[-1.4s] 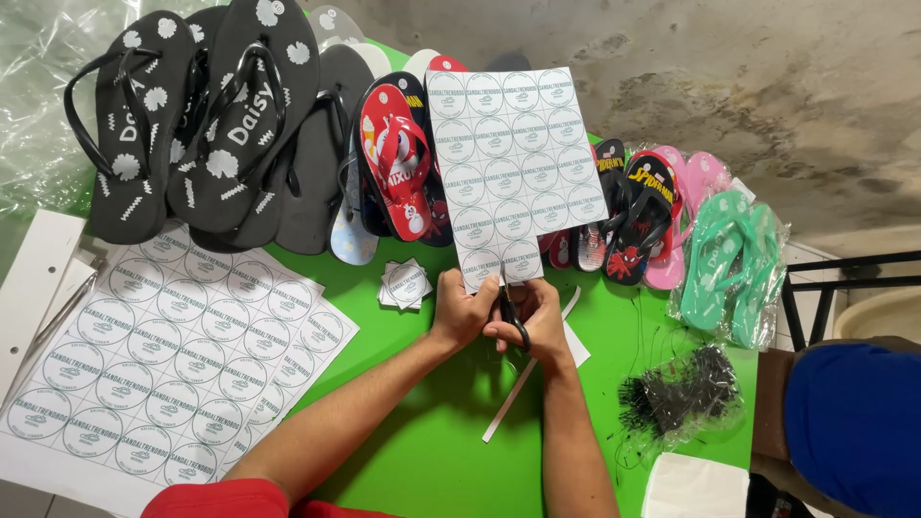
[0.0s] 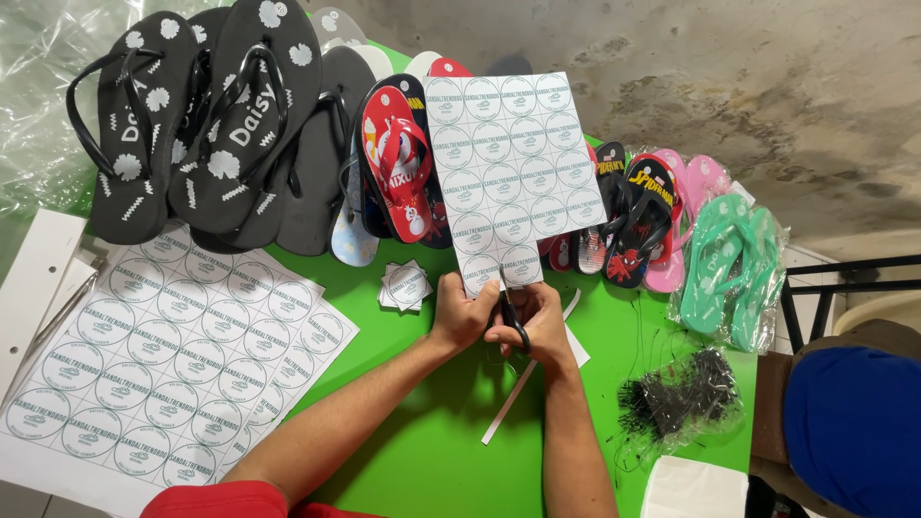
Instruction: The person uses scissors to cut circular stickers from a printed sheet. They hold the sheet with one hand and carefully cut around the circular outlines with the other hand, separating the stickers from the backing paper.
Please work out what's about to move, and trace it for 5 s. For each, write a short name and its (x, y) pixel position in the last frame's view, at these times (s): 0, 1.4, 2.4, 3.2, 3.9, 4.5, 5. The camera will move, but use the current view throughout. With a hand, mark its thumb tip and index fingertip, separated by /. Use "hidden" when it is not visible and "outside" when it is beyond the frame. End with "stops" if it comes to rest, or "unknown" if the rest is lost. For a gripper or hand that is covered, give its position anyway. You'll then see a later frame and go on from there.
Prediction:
left hand: (498, 283)/(497, 313) (500, 285)/(501, 315) (486, 268)/(479, 293) stops
right hand: (484, 337)/(490, 287) (484, 333)/(493, 292) (488, 336)/(499, 309) (485, 330)/(502, 316) (483, 334)/(502, 324) stops

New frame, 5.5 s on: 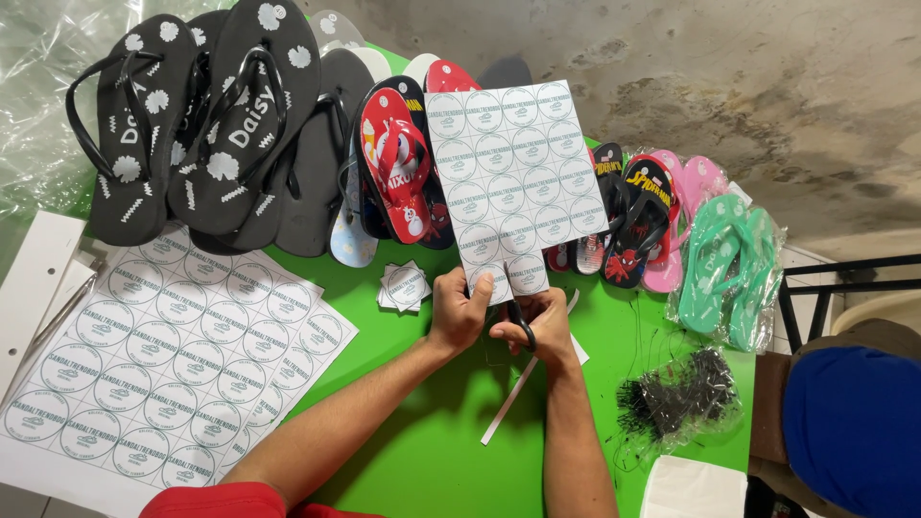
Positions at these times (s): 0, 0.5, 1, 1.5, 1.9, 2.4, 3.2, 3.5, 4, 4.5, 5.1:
printed sticker sheet with notched corner: (515, 178) (518, 180) (517, 180) (516, 179) (516, 180) (516, 180) (478, 167) (477, 169) (495, 179) (542, 194) (543, 205)
black-handled scissors: (517, 311) (517, 311) (517, 311) (517, 312) (516, 312) (516, 312) (521, 318) (555, 291) (562, 291) (516, 297) (505, 274)
left hand: (487, 273)/(477, 299) (492, 270)/(482, 298) (491, 271)/(481, 298) (489, 274)/(480, 298) (489, 271)/(481, 297) (493, 272)/(484, 296) (468, 268)/(452, 230) (465, 272)/(480, 260) (481, 283)/(482, 262) (455, 253)/(436, 239) (464, 247)/(433, 194)
right hand: (484, 330)/(503, 326) (483, 329)/(503, 329) (483, 330)/(503, 330) (482, 330)/(504, 331) (481, 330)/(504, 331) (481, 329)/(502, 330) (498, 350)/(501, 314) (535, 301)/(540, 280) (535, 287)/(561, 273) (484, 290)/(512, 276) (476, 260)/(503, 254)

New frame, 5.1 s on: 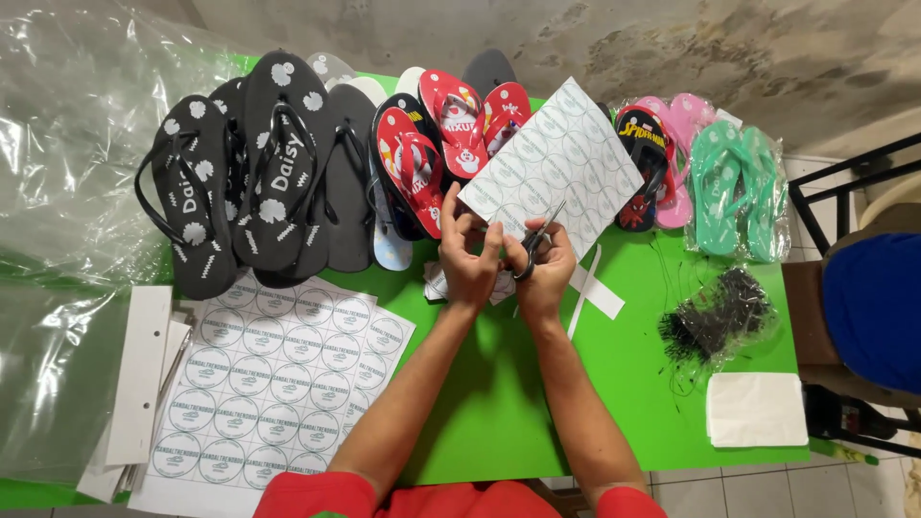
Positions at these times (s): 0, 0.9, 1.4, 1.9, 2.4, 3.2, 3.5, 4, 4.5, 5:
printed sticker sheet with notched corner: (553, 173) (551, 166) (558, 209) (562, 206) (564, 206) (567, 203) (562, 200) stops
black-handled scissors: (534, 242) (550, 269) (539, 272) (530, 276) (526, 269) stops
left hand: (493, 227)/(454, 188) (486, 222)/(437, 180) (497, 225)/(451, 180) (500, 224)/(460, 186) (503, 224)/(472, 190) (514, 227)/(480, 187) (505, 225)/(474, 187) stops
right hand: (505, 236)/(527, 225) (540, 308)/(536, 277) (533, 297)/(519, 286) (518, 299)/(505, 290) (508, 285)/(503, 275) (505, 282)/(505, 257) stops

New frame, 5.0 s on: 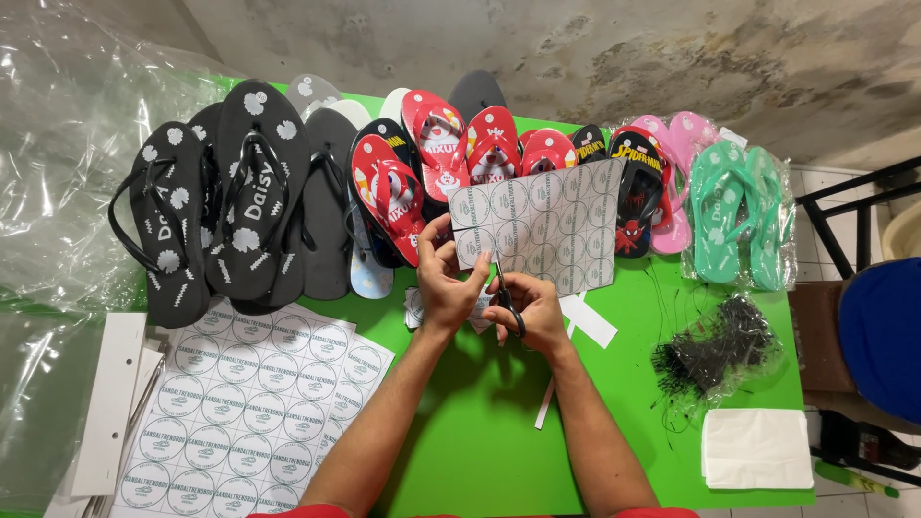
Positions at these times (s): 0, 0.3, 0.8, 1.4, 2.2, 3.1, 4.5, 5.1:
left hand: (488, 259)/(448, 217) (490, 258)/(452, 216) (489, 252)/(486, 276) stops

